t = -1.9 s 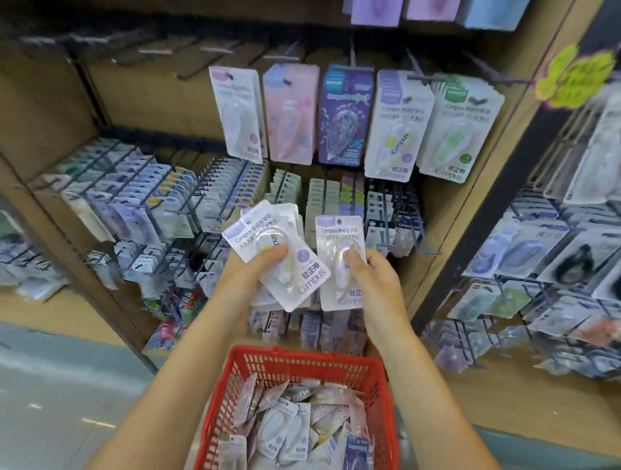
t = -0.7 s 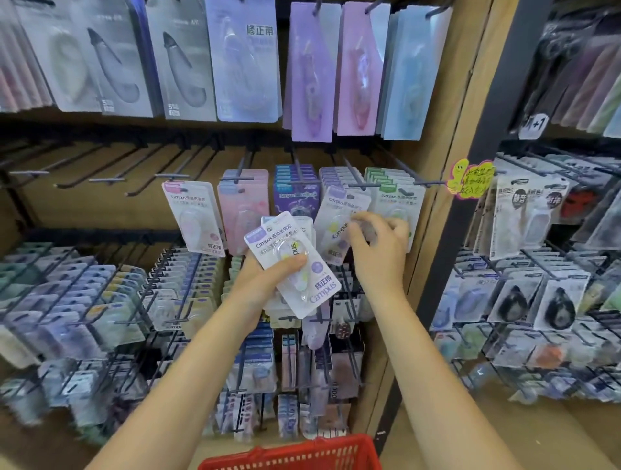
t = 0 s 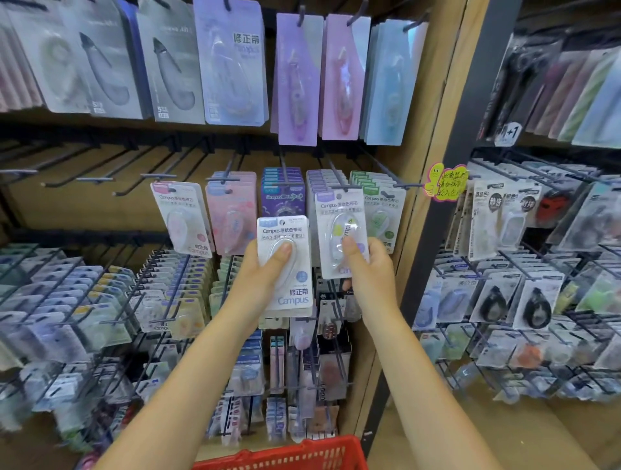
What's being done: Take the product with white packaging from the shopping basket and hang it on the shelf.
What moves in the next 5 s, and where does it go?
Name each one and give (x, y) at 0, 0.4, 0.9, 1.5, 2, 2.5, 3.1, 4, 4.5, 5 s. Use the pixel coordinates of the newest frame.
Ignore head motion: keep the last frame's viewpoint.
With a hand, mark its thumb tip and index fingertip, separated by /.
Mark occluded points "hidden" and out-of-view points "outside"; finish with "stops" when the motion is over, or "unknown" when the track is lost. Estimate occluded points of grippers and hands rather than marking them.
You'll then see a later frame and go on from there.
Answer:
white correction tape pack with purple label: (342, 234) (336, 236) (328, 224) (328, 223) (328, 223) (328, 223) (328, 223) hidden hidden hidden
white correction tape pack with blue label: (284, 264) (281, 263) (283, 266) (255, 255) (132, 230) (135, 228) (133, 220) stops
white correction tape pack with purple label: hidden hidden hidden (182, 280) (73, 281) (77, 275) (172, 262) (336, 235) (332, 228) (334, 221)
dark purple correction tape pack: hidden hidden hidden hidden hidden hidden (114, 253) (284, 260) (293, 260) (311, 252)
left hand: (289, 239)/(281, 232) (284, 239)/(276, 232) (290, 248)/(280, 238) (183, 269)/(175, 254) (64, 273)/(49, 262) (57, 269)/(52, 254) (152, 260)/(154, 242) (286, 255)/(284, 239) (289, 253)/(287, 238) (308, 263)/(296, 232)
right hand: (347, 236)/(347, 243) (337, 241)/(346, 213) (339, 228)/(335, 226) (257, 257)/(256, 249) (127, 231)/(137, 216) (126, 229)/(137, 200) (167, 257)/(171, 256) (343, 230)/(341, 211) (345, 227)/(344, 219) (320, 250)/(313, 239)

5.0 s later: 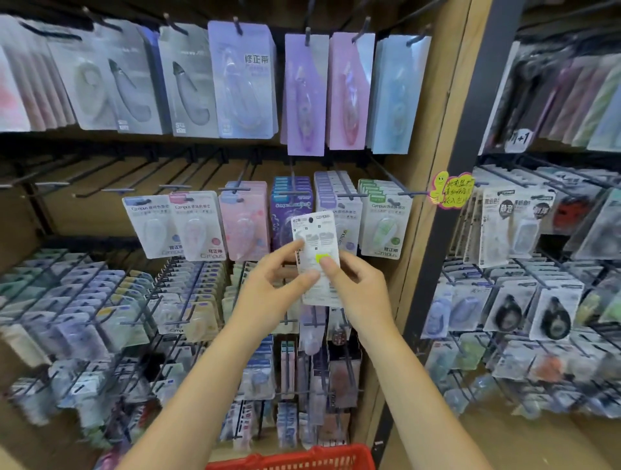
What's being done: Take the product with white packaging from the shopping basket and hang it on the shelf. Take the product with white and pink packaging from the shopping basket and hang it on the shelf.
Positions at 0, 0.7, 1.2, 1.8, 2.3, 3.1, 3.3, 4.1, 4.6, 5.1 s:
dark purple correction tape pack: (317, 258) (276, 252) (292, 240) (290, 230) (291, 230) hidden hidden hidden hidden hidden
left hand: (314, 268)/(303, 238) (272, 252)/(273, 248) (286, 239)/(287, 240) (284, 234)/(272, 202) (283, 280)/(274, 244) outside outside outside outside outside
right hand: (326, 255)/(320, 245) (285, 247)/(284, 242) (302, 229)/(300, 224) (295, 229)/(301, 202) (313, 277)/(318, 254) outside outside outside outside outside

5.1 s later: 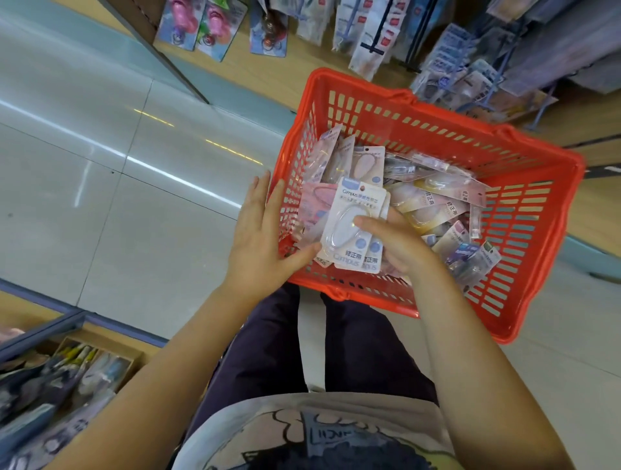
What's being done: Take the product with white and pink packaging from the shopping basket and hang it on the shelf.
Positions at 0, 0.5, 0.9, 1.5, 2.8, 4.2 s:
white correction tape pack with blue label: (351, 222) (523, 254) outside outside outside hidden
white correction tape pack with blue label: (376, 237) outside outside outside outside hidden
white correction tape pack with green label: hidden (453, 303) (530, 286) (577, 288) outside hidden
pink correction tape packs: (316, 205) (411, 222) (516, 199) (615, 242) outside hidden
left hand: (319, 240)/(278, 182) (452, 186)/(437, 165) (538, 207)/(543, 182) outside outside unknown
right hand: (354, 223)/(351, 210) (536, 256)/(506, 208) outside outside outside unknown

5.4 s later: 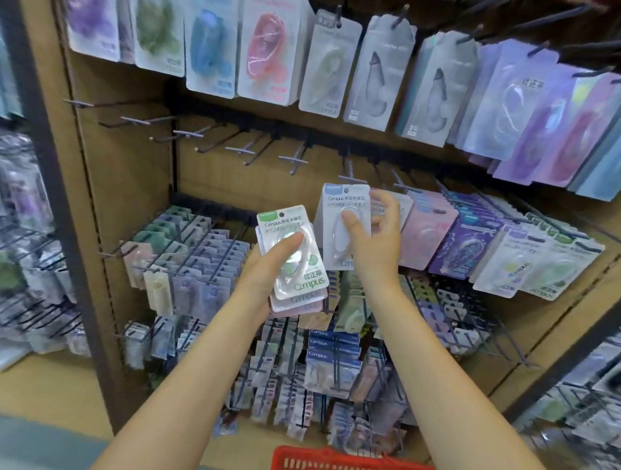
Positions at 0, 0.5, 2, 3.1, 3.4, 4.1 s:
white correction tape pack with blue label: (297, 301) (294, 305) (500, 313) (518, 309) (521, 307) (344, 236)
white correction tape pack with green label: (292, 252) (290, 255) (561, 292) (563, 272) stops
pink correction tape packs: (296, 312) (293, 315) hidden (544, 309) (546, 296) (273, 271)
left hand: (303, 238)/(300, 232) (300, 243)/(298, 235) (541, 290)/(531, 281) (562, 293)/(536, 273) (588, 297)/(520, 267) (281, 263)/(280, 252)
right hand: (349, 212)/(366, 194) (342, 217)/(351, 202) (576, 298)/(571, 289) (582, 322)/(571, 330) (556, 314)/(549, 309) (350, 242)/(355, 237)

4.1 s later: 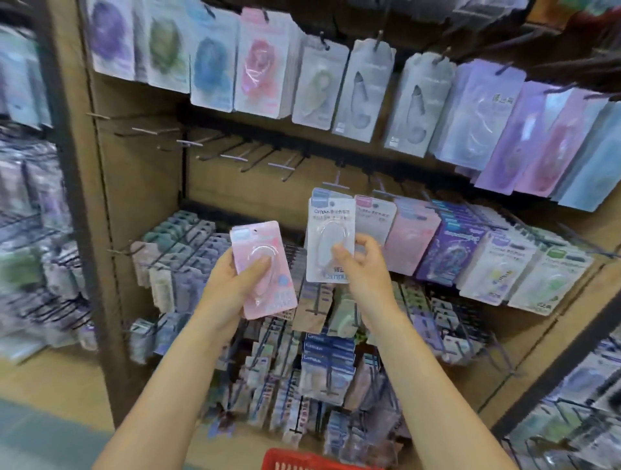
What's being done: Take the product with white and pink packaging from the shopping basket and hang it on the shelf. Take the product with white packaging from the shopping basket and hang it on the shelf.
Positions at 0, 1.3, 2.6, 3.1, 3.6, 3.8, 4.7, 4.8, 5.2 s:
white correction tape pack with blue label: (331, 239) (327, 221) stops
pink correction tape packs: (263, 269) (351, 270) (417, 252) (410, 243) stops
left hand: (268, 261)/(269, 251) (355, 258)/(354, 254) (420, 253)/(411, 245) (402, 252)/(403, 214) (362, 362)/(348, 341) outside/(271, 443) outside stops
right hand: (334, 243)/(339, 239) (359, 267)/(359, 271) (430, 245)/(427, 249) (415, 252)/(432, 219) (392, 366)/(391, 358) outside outside outside outside

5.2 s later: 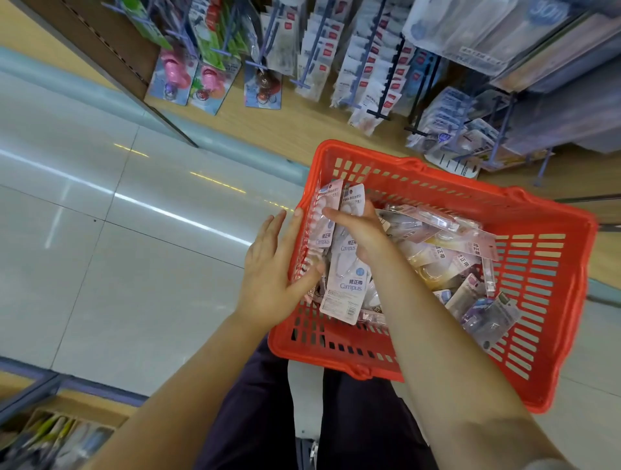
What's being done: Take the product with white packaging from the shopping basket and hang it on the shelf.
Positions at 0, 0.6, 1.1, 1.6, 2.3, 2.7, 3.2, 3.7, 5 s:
white correction tape pack with blue label: (349, 228) (347, 234) (351, 240) (390, 259) outside hidden hidden hidden hidden
bunch of white correction tape packs: (325, 214) (328, 220) (332, 221) (354, 239) (426, 253) outside hidden hidden hidden
left hand: (320, 260)/(294, 206) (321, 259)/(295, 208) (318, 253)/(299, 212) (361, 238)/(343, 211) (519, 288)/(446, 217) unknown
right hand: (313, 207)/(340, 192) (318, 211)/(319, 202) (331, 215)/(325, 208) (374, 240)/(357, 226) outside/(588, 278) unknown

